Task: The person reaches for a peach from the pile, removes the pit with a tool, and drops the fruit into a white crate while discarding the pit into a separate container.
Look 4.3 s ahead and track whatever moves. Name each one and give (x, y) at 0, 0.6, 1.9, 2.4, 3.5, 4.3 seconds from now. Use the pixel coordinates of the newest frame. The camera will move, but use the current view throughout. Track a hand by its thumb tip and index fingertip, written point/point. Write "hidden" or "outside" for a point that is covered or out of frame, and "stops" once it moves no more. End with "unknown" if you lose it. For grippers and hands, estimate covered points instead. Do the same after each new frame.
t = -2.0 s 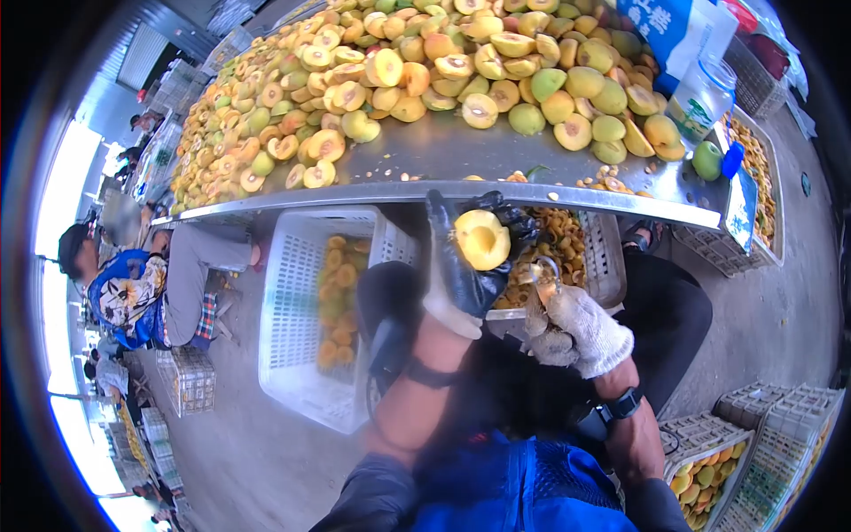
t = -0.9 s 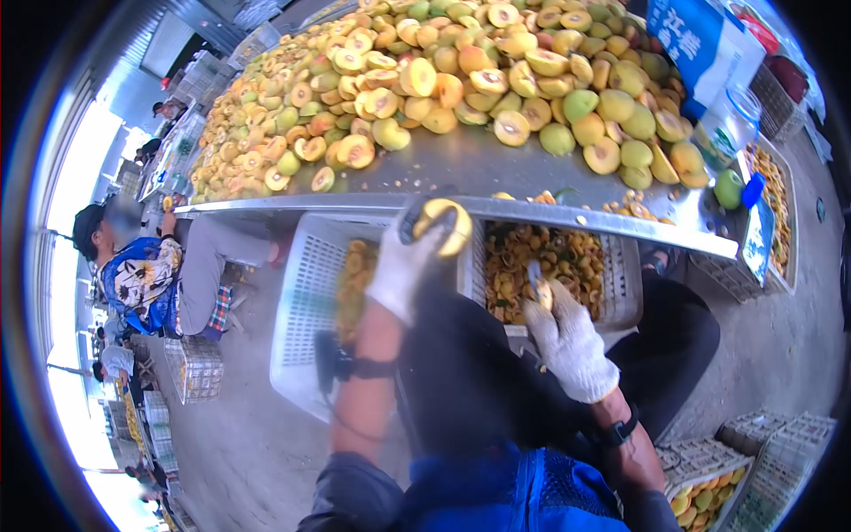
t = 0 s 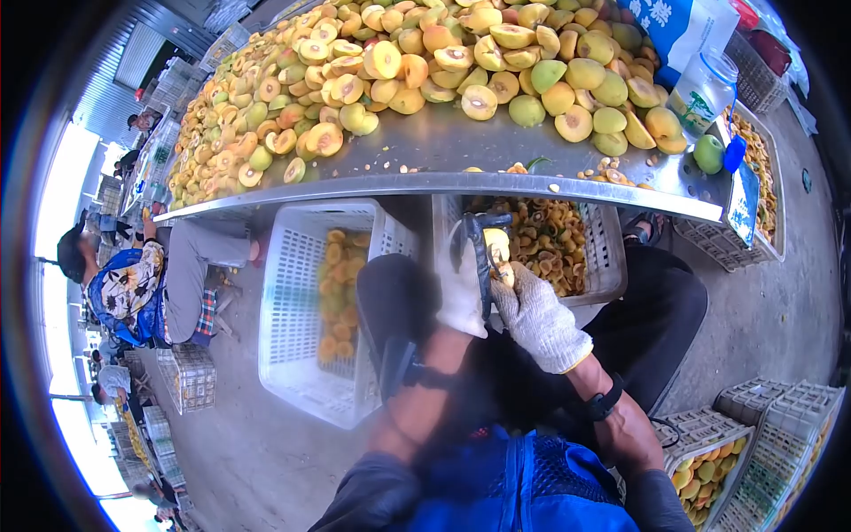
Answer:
metal loop pitting tool: (503, 267) (501, 280) (512, 282) (531, 264) (557, 268) (519, 277)
yellow peach half: hidden hidden hidden hidden (468, 234) (510, 263)
left hand: (498, 259)/(487, 232) (505, 239)/(506, 234) (451, 224)/(486, 215) (316, 182)/(304, 170) (420, 205)/(472, 195) (506, 223)/(518, 241)
right hand: (498, 286)/(502, 287) (496, 293)/(498, 292) (514, 298)/(512, 329) (529, 290)/(535, 297) (558, 292)/(560, 278) (517, 292)/(528, 290)

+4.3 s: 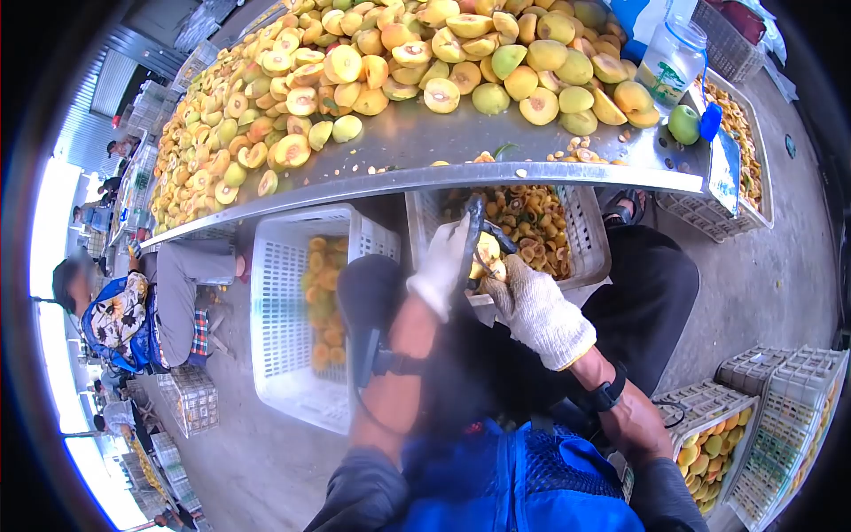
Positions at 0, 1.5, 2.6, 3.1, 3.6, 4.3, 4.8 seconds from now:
metal loop pitting tool: (493, 267) (521, 258) (467, 249) (475, 256) (474, 268) (507, 258) (529, 271)
yellow peach half: (293, 150) (293, 150) (450, 233) (468, 229) (475, 242) (432, 237) hidden
left hand: (474, 213)/(491, 230) (244, 246)/(231, 242) (425, 218)/(439, 203) (445, 210)/(461, 205) (469, 227)/(476, 218) (426, 220)/(436, 196) (256, 224)/(244, 216)
right hand: (493, 283)/(504, 280) (517, 272)/(528, 280) (467, 273)/(484, 270) (470, 270)/(476, 272) (462, 287)/(467, 295) (512, 274)/(509, 308) (532, 292)/(535, 278)

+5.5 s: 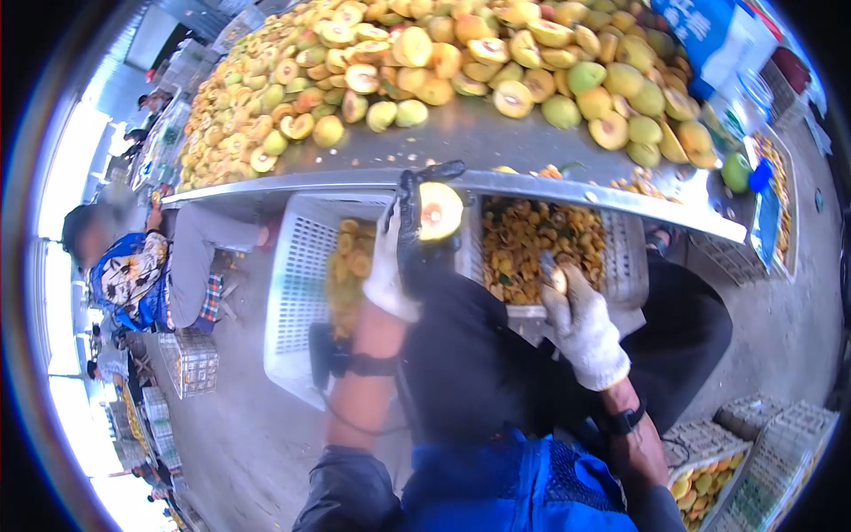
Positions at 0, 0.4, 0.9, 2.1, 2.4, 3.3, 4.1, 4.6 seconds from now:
metal loop pitting tool: (552, 271) (544, 269) (537, 285) (581, 275) (595, 284) (562, 265) (543, 268) (541, 270)
yellow-green peach half: (437, 211) (535, 253) (536, 264) (428, 236) hidden hidden hidden hidden
yellow-green peach half: (382, 116) (382, 116) (382, 116) (382, 116) (382, 116) (473, 204) (529, 254) (540, 258)
left hand: (446, 221)/(444, 186) (508, 226)/(527, 220) (534, 233)/(529, 252) (390, 227)/(394, 210) (339, 198)/(328, 179) (426, 165)/(478, 161) (515, 222)/(522, 210) (541, 217)/(555, 231)
right hand: (551, 292)/(558, 279) (543, 290)/(557, 284) (531, 299)/(534, 296) (580, 295)/(586, 286) (592, 307)/(596, 291) (561, 284)/(564, 277) (543, 293)/(558, 284) (544, 290)/(555, 285)

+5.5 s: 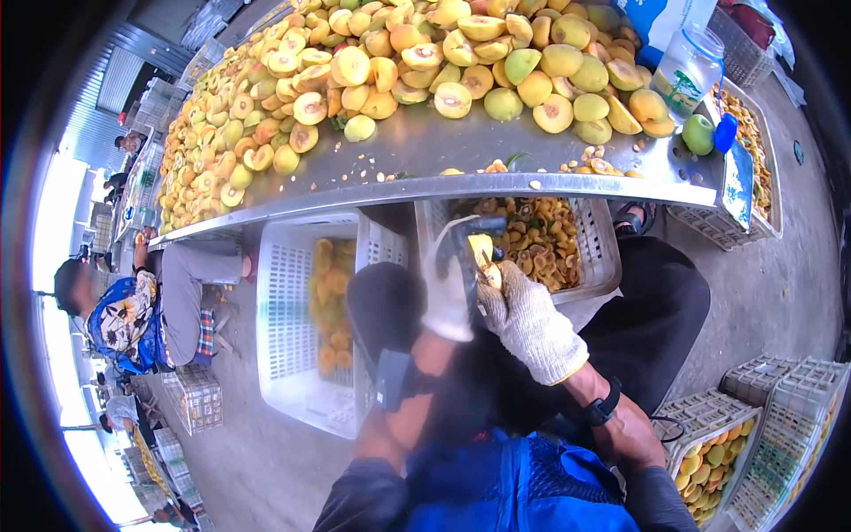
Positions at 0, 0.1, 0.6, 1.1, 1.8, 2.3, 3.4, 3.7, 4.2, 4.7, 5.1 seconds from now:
metal loop pitting tool: (489, 273) (487, 276) (485, 282) (539, 262) (534, 280) (498, 248) (498, 279) (543, 266) (535, 275) (534, 264) (501, 244)
yellow-green peach half: (481, 253) (480, 255) (494, 259) (365, 255) hidden hidden hidden hidden hidden hidden hidden
green-skinned peach half: (359, 128) (359, 128) (359, 128) (359, 128) (363, 122) (469, 231) (469, 237) (346, 246) hidden hidden hidden
yellow peach half: (350, 65) (350, 65) (350, 65) (350, 65) (350, 65) (350, 65) (350, 65) (350, 65) (349, 66) (356, 122) (466, 225)
left hand: (480, 246)/(484, 224) (472, 249)/(470, 232) (478, 236)/(507, 241) (309, 248)/(332, 231) (373, 127)/(347, 112) (461, 222)/(472, 192) (454, 212)/(475, 189) (341, 251)/(330, 224) (364, 96)/(336, 88) (349, 122)/(352, 104) (417, 195)/(469, 187)
right hand: (482, 292)/(496, 287) (485, 291)/(497, 288) (486, 315)/(480, 326) (538, 280)/(545, 273) (534, 295)/(543, 283) (501, 274)/(515, 270) (503, 283)/(500, 318) (544, 284)/(557, 277) (536, 299)/(543, 287) (536, 287)/(544, 276) (505, 270)/(516, 263)

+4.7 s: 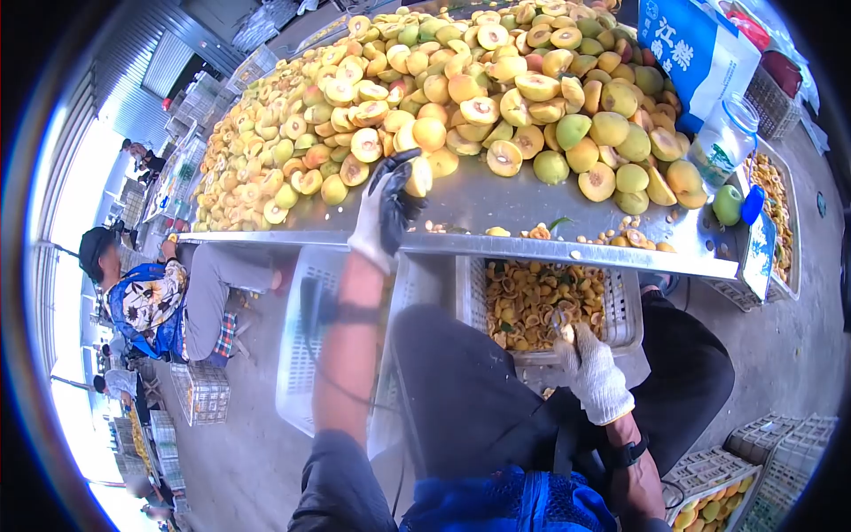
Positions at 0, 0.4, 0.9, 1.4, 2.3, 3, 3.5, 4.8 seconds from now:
metal loop pitting tool: (564, 326) (540, 310) (536, 315) (526, 318) (525, 324) (520, 331) (517, 336) (556, 317)
yellow peach half: (416, 174) (512, 291) (531, 305) (521, 302) (521, 308) (524, 317) (526, 324) (470, 309)
left hand: (408, 172)/(411, 153) (471, 259)/(516, 252) (513, 283)/(524, 278) (522, 311)/(505, 275) (509, 286)/(519, 283) (531, 298)/(526, 280) (531, 302)/(537, 293) (456, 283)/(473, 268)
right hand: (563, 348)/(572, 337) (541, 334)/(552, 328) (534, 338)/(547, 333) (522, 335)/(531, 333) (520, 339)/(522, 336) (518, 344)/(517, 339) (522, 355)/(515, 364) (549, 340)/(546, 344)

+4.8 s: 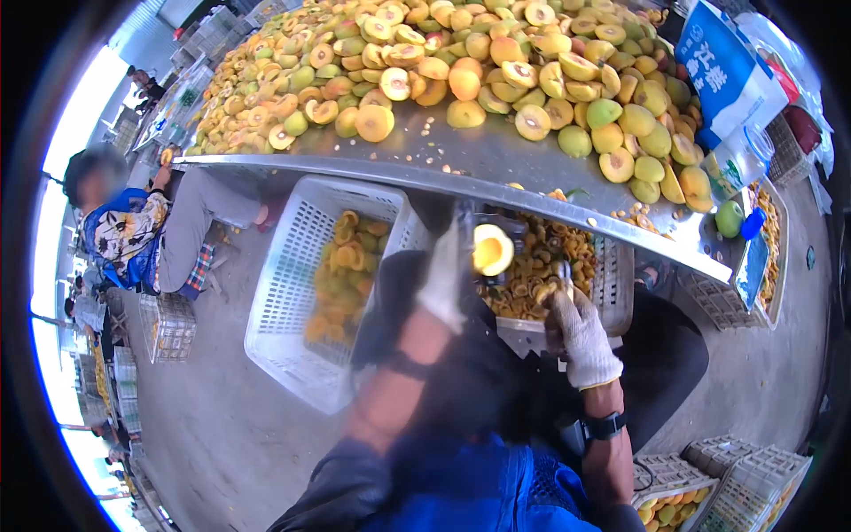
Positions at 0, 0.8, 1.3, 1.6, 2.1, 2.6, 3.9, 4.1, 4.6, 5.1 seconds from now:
metal loop pitting tool: (565, 279) (548, 285) (570, 264) (569, 273) (530, 279) (535, 271) (533, 277) (534, 277) (537, 279) (535, 284)
orange-yellow peach half: (374, 122) (398, 129) (528, 245) (529, 267) (523, 262) (532, 254) (540, 256) (538, 256) (534, 255) (548, 265)
left hand: (480, 223)/(496, 213) (401, 139)/(373, 113) (529, 277)/(519, 206) (496, 250)/(521, 229) (517, 255)/(521, 240) (526, 247)/(522, 230) (531, 247)/(531, 230) (535, 261)/(540, 239) (515, 242)/(525, 231) (539, 246)/(550, 243)
right hand: (556, 300)/(550, 306) (545, 303)/(554, 293) (555, 275)/(548, 260) (562, 282)/(558, 267) (532, 315)/(528, 302) (523, 299)/(521, 296) (523, 302)/(521, 288) (520, 318)/(516, 313) (524, 307)/(522, 301) (529, 294)/(521, 316)

